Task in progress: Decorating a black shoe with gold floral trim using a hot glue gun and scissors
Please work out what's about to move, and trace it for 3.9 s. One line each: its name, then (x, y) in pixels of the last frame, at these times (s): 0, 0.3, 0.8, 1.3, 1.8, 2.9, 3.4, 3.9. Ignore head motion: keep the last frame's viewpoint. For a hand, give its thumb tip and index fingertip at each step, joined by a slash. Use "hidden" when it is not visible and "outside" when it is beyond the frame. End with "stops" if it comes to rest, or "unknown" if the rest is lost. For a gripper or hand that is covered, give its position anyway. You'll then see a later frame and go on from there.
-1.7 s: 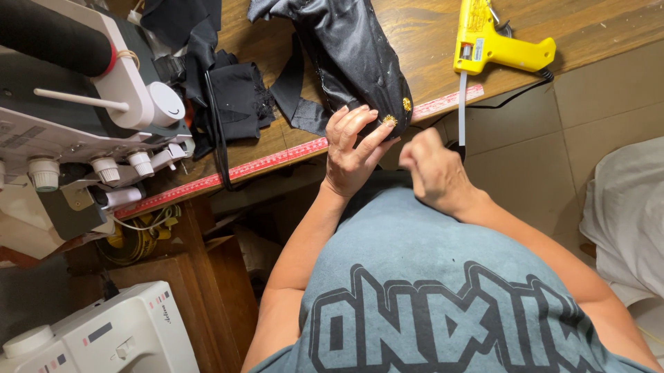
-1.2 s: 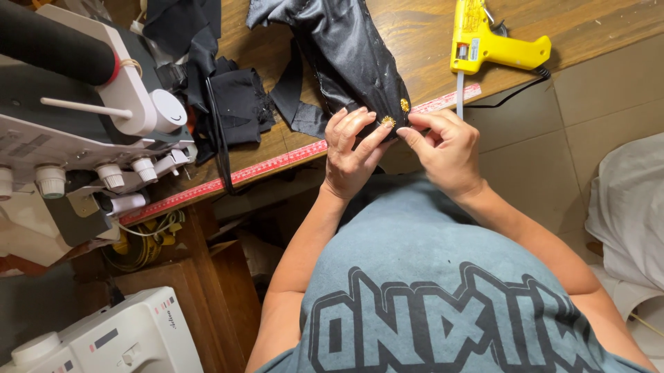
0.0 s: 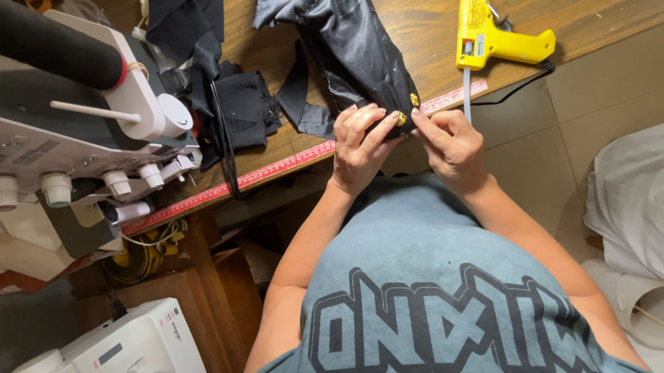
left hand: (404, 133)/(395, 114) (403, 133)/(394, 115) (396, 134)/(386, 119) (398, 132)/(387, 118) (407, 135)/(404, 120) (371, 181)/(372, 186) (399, 181)/(399, 180) (581, 131)/(584, 121)
right hand: (414, 127)/(412, 115) (415, 126)/(419, 117) (411, 135)/(403, 133) (416, 139)/(403, 134) (419, 128)/(418, 132) (475, 156)/(480, 157) (643, 48)/(655, 52) outside

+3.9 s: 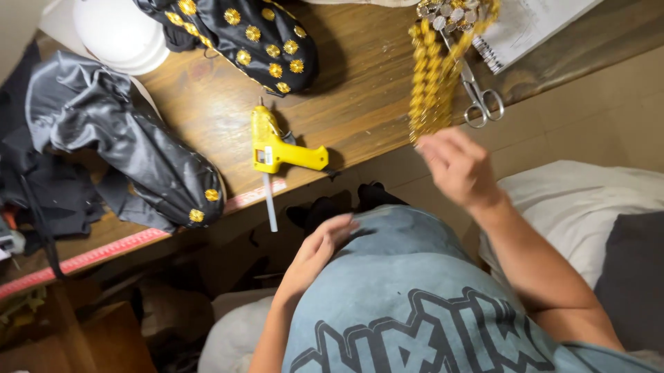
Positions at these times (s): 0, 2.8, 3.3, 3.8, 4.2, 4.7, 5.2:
gold floral trim sheet: (438, 73) outside outside (438, 33) (436, 48) (428, 54) (436, 35)
left hand: (331, 236)/(352, 218) (385, 149)/(384, 143) (402, 122)/(401, 105) (412, 131)/(389, 97) (421, 138)/(431, 93) (439, 125)/(415, 92) (433, 75)/(421, 34)

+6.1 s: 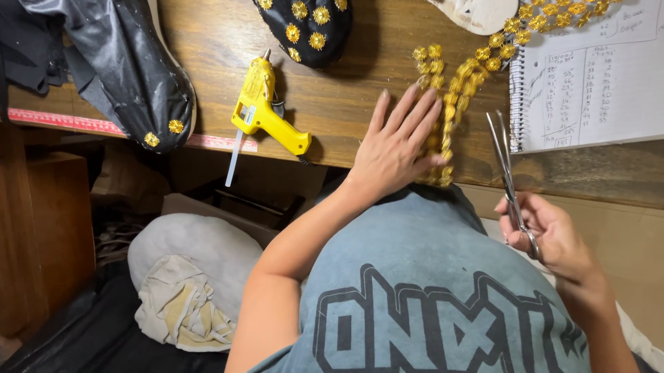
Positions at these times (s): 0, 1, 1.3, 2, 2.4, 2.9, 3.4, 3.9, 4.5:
gold floral trim sheet: (462, 81) (462, 74) (461, 67) (467, 75) (462, 78) (466, 85) (469, 89) stops
metal scissors: (511, 192) (484, 111) (479, 95) (515, 65) (538, 182) (554, 207) (535, 195) (532, 189) (529, 190)
left hand: (449, 162)/(440, 101) (415, 48)/(429, 44) (412, 54)/(416, 48) (411, 65)/(409, 62) (407, 49)/(402, 24) (493, 170)/(474, 166) (496, 158)/(488, 158) (493, 167)/(498, 164) (488, 173)/(495, 167)
right hand: (506, 236)/(497, 212) (470, 149)/(490, 134) (472, 134)/(485, 117) (503, 112)/(519, 89) (544, 221)/(534, 197) (565, 245)/(557, 232) (545, 225)/(531, 217) (541, 224)/(525, 213) (530, 224)/(532, 220)

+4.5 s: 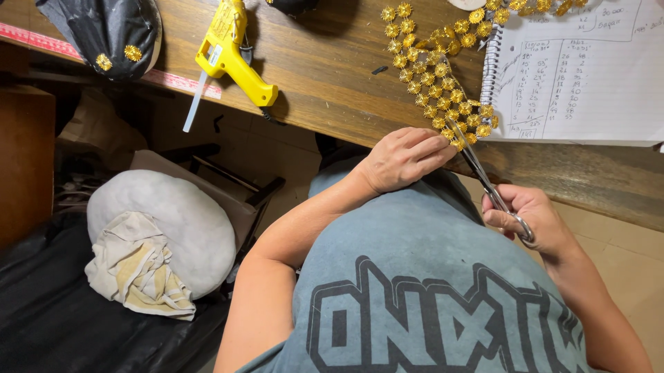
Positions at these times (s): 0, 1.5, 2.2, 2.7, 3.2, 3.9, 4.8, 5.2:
gold floral trim sheet: (438, 67) (431, 69) (428, 62) (428, 57) (422, 56) (422, 49) (429, 41) (460, 14)
metal scissors: (486, 181) (457, 165) (444, 151) (435, 142) (428, 130) (419, 112) (408, 85) (403, 79)
left hand: (445, 154)/(453, 149) (425, 162)/(430, 157) (417, 162)/(418, 159) (408, 159)/(411, 156) (405, 162)/(409, 157) (402, 160)/(407, 160) (395, 165)/(400, 162) (380, 119)/(373, 95)
right hand: (482, 216)/(486, 214) (455, 195)/(465, 198) (437, 178)/(444, 185) (429, 171)/(433, 181) (423, 160)/(429, 169) (413, 142)/(421, 154) (406, 119)/(416, 127) (404, 114)/(417, 122)

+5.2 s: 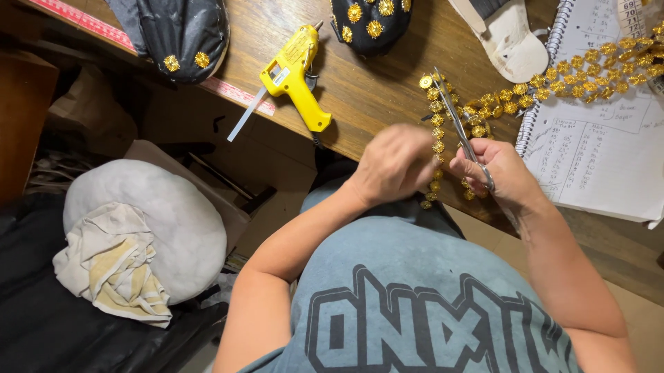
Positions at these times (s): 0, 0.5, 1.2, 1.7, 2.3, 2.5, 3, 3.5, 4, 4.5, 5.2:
single-row gold floral strip: hidden hidden (421, 151) (426, 121) (422, 123) (422, 153) (423, 129) (426, 27) outside outside outside
metal scissors: (460, 133) (457, 131) (509, 102) (491, 109) stops
black shoe with many gold flowers: (371, 23) (371, 23) (371, 23) (371, 23) (371, 23) outside outside outside outside outside outside
left hand: (437, 166)/(434, 142) (441, 149)/(429, 95) (420, 110)/(431, 98) (444, 113)/(452, 98) outside outside outside outside outside outside outside
right hand: (448, 161)/(456, 169) (441, 163)/(454, 166) (481, 143)/(495, 123) (445, 113)/(442, 91) (419, 134)/(431, 115) (410, 149)/(419, 137) (412, 123)/(416, 119) (432, 2)/outside outside outside outside

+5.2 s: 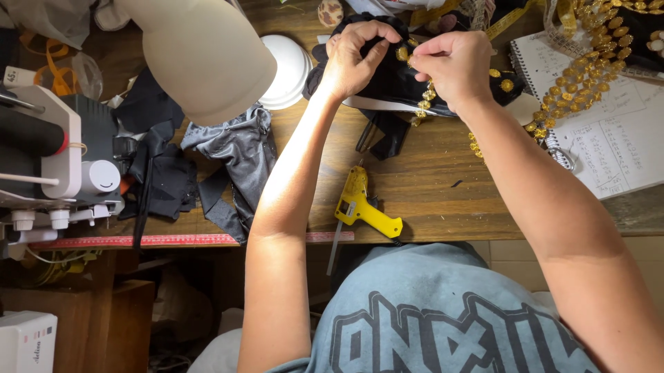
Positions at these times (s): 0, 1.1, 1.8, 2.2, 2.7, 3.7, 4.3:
single-row gold floral strip: (428, 93) (447, 81) (459, 87) (461, 86) (467, 125) (492, 190) (519, 184)
metal scissors: (558, 157) (558, 157) (558, 157) hidden hidden (537, 140) (536, 133)
black shoe with many gold flowers: (410, 75) (420, 73) (422, 73) (422, 72) (418, 89) (418, 107) (418, 107)
left hand: (388, 44)/(398, 40) (405, 52)/(401, 45) (403, 50)/(399, 45) (404, 50)/(400, 46) (390, 102)/(398, 61) (490, 195)/(493, 194) (518, 188)/(519, 188)
right hand: (406, 56)/(411, 54) (462, 84)/(470, 76) (491, 100)/(494, 99) (494, 104)/(502, 99) (509, 124)/(534, 119) (546, 155)/(551, 143) (565, 173)/(555, 165)

